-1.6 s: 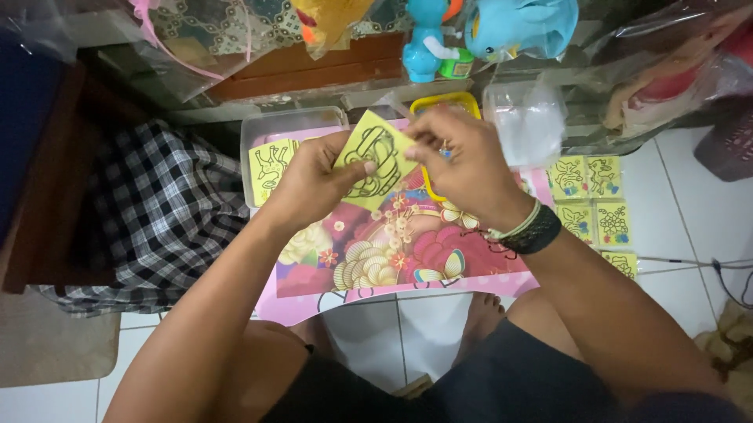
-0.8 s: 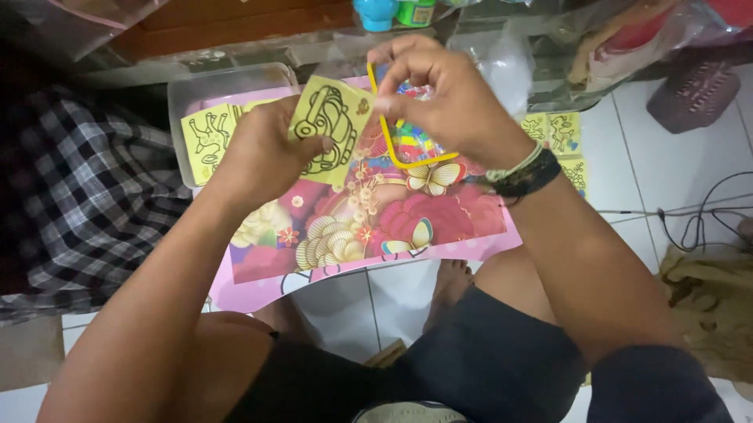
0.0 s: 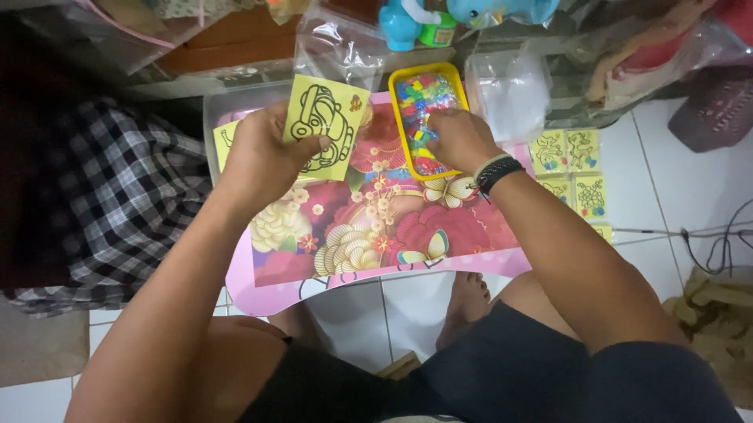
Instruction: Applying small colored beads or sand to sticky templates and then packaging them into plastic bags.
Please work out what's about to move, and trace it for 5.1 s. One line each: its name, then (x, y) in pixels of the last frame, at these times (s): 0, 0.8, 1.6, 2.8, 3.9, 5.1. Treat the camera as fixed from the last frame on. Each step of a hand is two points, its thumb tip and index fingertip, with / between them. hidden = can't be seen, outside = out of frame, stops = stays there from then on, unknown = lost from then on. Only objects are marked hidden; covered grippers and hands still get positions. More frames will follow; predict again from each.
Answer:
yellow car template in clear plastic bag: (325, 127) (333, 137) (347, 142) (352, 147) (267, 76) (266, 71)
strip of colored sand packets: (431, 127) (428, 123) (424, 96) (389, 133) (279, 105) (270, 103)
left hand: (328, 148)/(320, 135) (319, 154)/(318, 138) (334, 158)/(339, 132) (347, 170)/(346, 154) (258, 98)/(262, 96) (245, 102)/(251, 89)
right hand: (435, 139)/(435, 132) (439, 122)/(440, 111) (436, 84)/(444, 75) (401, 124)/(395, 109) (374, 109)/(368, 104) (343, 99)/(348, 103)

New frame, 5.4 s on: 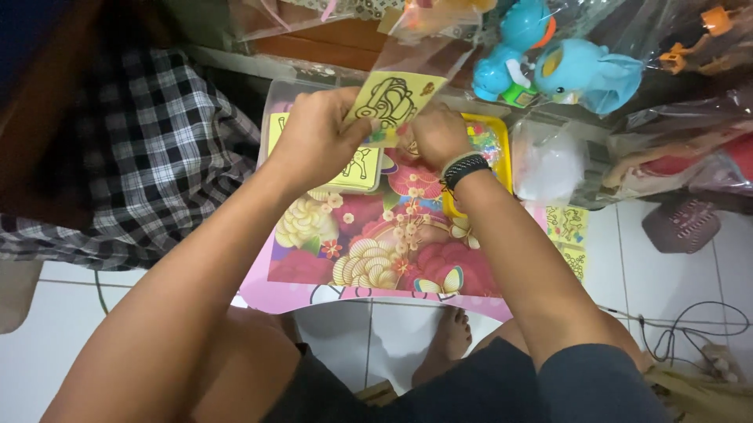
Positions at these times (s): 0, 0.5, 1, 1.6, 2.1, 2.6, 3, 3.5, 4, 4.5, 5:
yellow car template in clear plastic bag: (392, 105) (394, 116) (415, 162) (434, 181) (436, 193) (442, 186) (450, 179) (448, 198) (456, 191) (447, 182) (442, 183)
strip of colored sand packets: (382, 135) (388, 144) hidden hidden (441, 214) (434, 212) (449, 204) (448, 222) (454, 217) (450, 210) (443, 204)
wooden toothpick: hidden (501, 135) (537, 152) (501, 188) hidden hidden hidden hidden hidden hidden hidden
left hand: (365, 127)/(372, 122) (375, 141)/(376, 132) (394, 172)/(395, 159) (402, 190)/(398, 181) (410, 207)/(408, 199) (416, 198)/(413, 197) (436, 194)/(435, 189) (443, 166)/(439, 174) (439, 165)/(441, 87) (437, 155)/(452, 130) (435, 172)/(448, 144)
right hand: (410, 134)/(417, 136) (512, 138)/(518, 137) (561, 163)/(569, 162) (517, 184)/(524, 185) (478, 203)/(488, 199) (493, 188)/(497, 169) (495, 172)/(494, 159) (495, 170)/(489, 168) (510, 160)/(489, 173) (501, 164)/(527, 122) (478, 180)/(484, 158)

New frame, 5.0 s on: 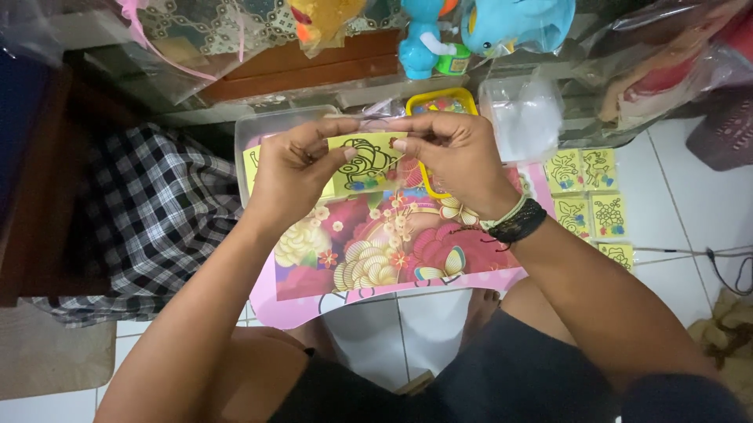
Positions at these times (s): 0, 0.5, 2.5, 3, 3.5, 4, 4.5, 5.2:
yellow car template in clear plastic bag: (365, 162) (370, 165) (586, 242) (599, 200) (602, 210) stops
strip of colored sand packets: (369, 182) hidden (600, 258) (608, 213) hidden hidden hidden hidden
left hand: (353, 154)/(355, 124) (352, 158)/(353, 147) unknown
right hand: (395, 150)/(395, 127) (397, 147)/(398, 143) (611, 242)/(620, 239) (623, 201)/(623, 193) (632, 187)/(631, 188) (537, 123)/(534, 118) (501, 151)/(517, 142) (517, 108)/(517, 109)

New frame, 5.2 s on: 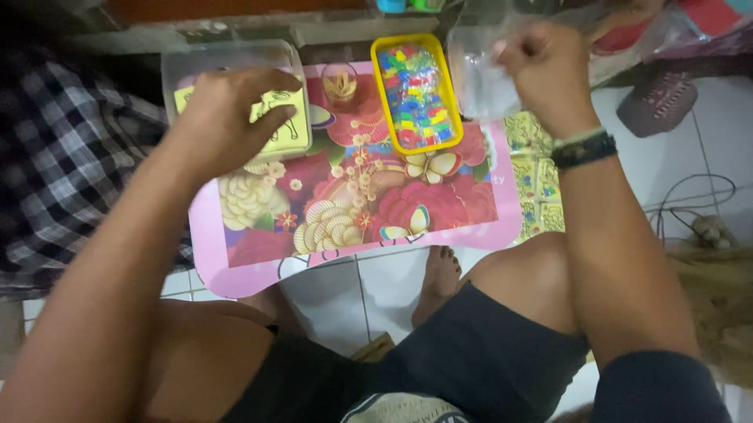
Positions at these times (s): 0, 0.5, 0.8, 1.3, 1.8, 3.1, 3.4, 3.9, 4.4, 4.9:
clear plastic bag: (485, 73) (392, 112) (390, 93) (359, 85) (209, 11) (279, 24) (349, 70) (358, 90) (342, 98) (351, 110)
yellow deer template card: (280, 120) (280, 120) (280, 120) (280, 120) (280, 120) (420, 9) outside (428, 1) (399, 4) (389, 8)
left hand: (285, 115)/(292, 84) (373, 130)/(381, 118) (367, 125)/(375, 112) (340, 108)/(338, 94) (193, 63)/(179, 43) (264, 73)/(255, 60) (328, 98)/(321, 87) (343, 108)/(343, 93) (335, 114)/(347, 83) (337, 102)/(354, 100)
right hand: (504, 55)/(504, 57) (411, 96)/(405, 102) (415, 90)/(411, 41) (384, 125)/(385, 119) (313, 123)/(305, 106) (439, 13)/outside (474, 9)/outside (453, 30)/outside (427, 30)/outside (418, 35)/outside

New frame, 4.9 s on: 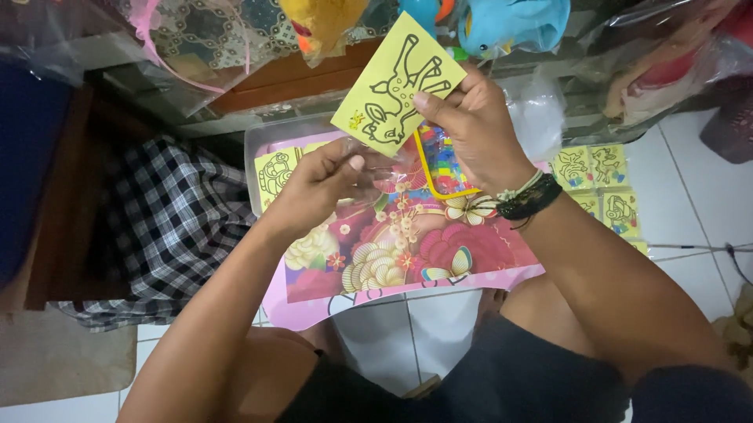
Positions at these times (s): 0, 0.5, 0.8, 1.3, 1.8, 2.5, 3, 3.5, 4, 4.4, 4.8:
clear plastic bag: (372, 167) (377, 171) (365, 156) (371, 166) (378, 175) (365, 174) (365, 160) (364, 165) (349, 148) (333, 139) (338, 134)
yellow deer template card: (398, 85) (397, 96) (412, 78) (401, 101) (405, 104) (366, 180) (365, 167) (365, 184) (344, 165) (330, 159) (335, 155)
left hand: (359, 162)/(375, 158) (363, 167)/(375, 163) (351, 149)/(371, 141) (354, 153)/(371, 152) (357, 154)/(372, 139) (345, 132)/(357, 163) (326, 126)/(351, 127) (346, 143)/(358, 122) (338, 173)/(337, 161) (329, 166)/(325, 155) (335, 166)/(332, 151)
right hand: (423, 103)/(422, 74) (421, 110)/(420, 85) (434, 96)/(434, 74) (423, 117)/(423, 50) (425, 116)/(419, 52) (390, 152)/(378, 140) (373, 159)/(371, 136) (383, 159)/(381, 158) (427, 108)/(426, 109) (483, 167)/(474, 156) (479, 134)/(481, 132)

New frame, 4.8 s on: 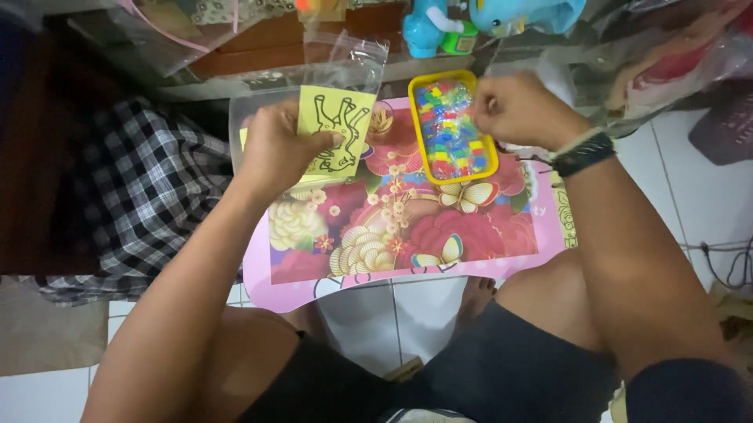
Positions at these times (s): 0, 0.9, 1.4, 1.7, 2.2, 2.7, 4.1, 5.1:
clear plastic bag: (338, 108) (372, 140) (370, 143) (374, 140) (381, 147) (378, 145) (381, 134) (377, 141)
yellow deer template card: (333, 130) (363, 154) (363, 160) (368, 159) (378, 161) (374, 161) (378, 149) (373, 153)
strip of colored sand packets: (467, 120) (403, 121) (391, 128) (395, 118) (391, 135) (385, 139) (396, 140) (395, 163)
left hand: (334, 142)/(330, 126) (357, 165)/(351, 151) (361, 172)/(360, 153) (366, 173)/(369, 155) (368, 154)/(377, 154) (359, 145)/(372, 154) (355, 128)/(371, 148) (368, 143)/(381, 141)
right hand: (485, 119)/(487, 117) (414, 131)/(423, 125) (405, 128)/(413, 121) (403, 132)/(397, 89) (408, 121)/(408, 118) (403, 120)/(398, 123) (403, 118)/(397, 106) (400, 125)/(400, 129)

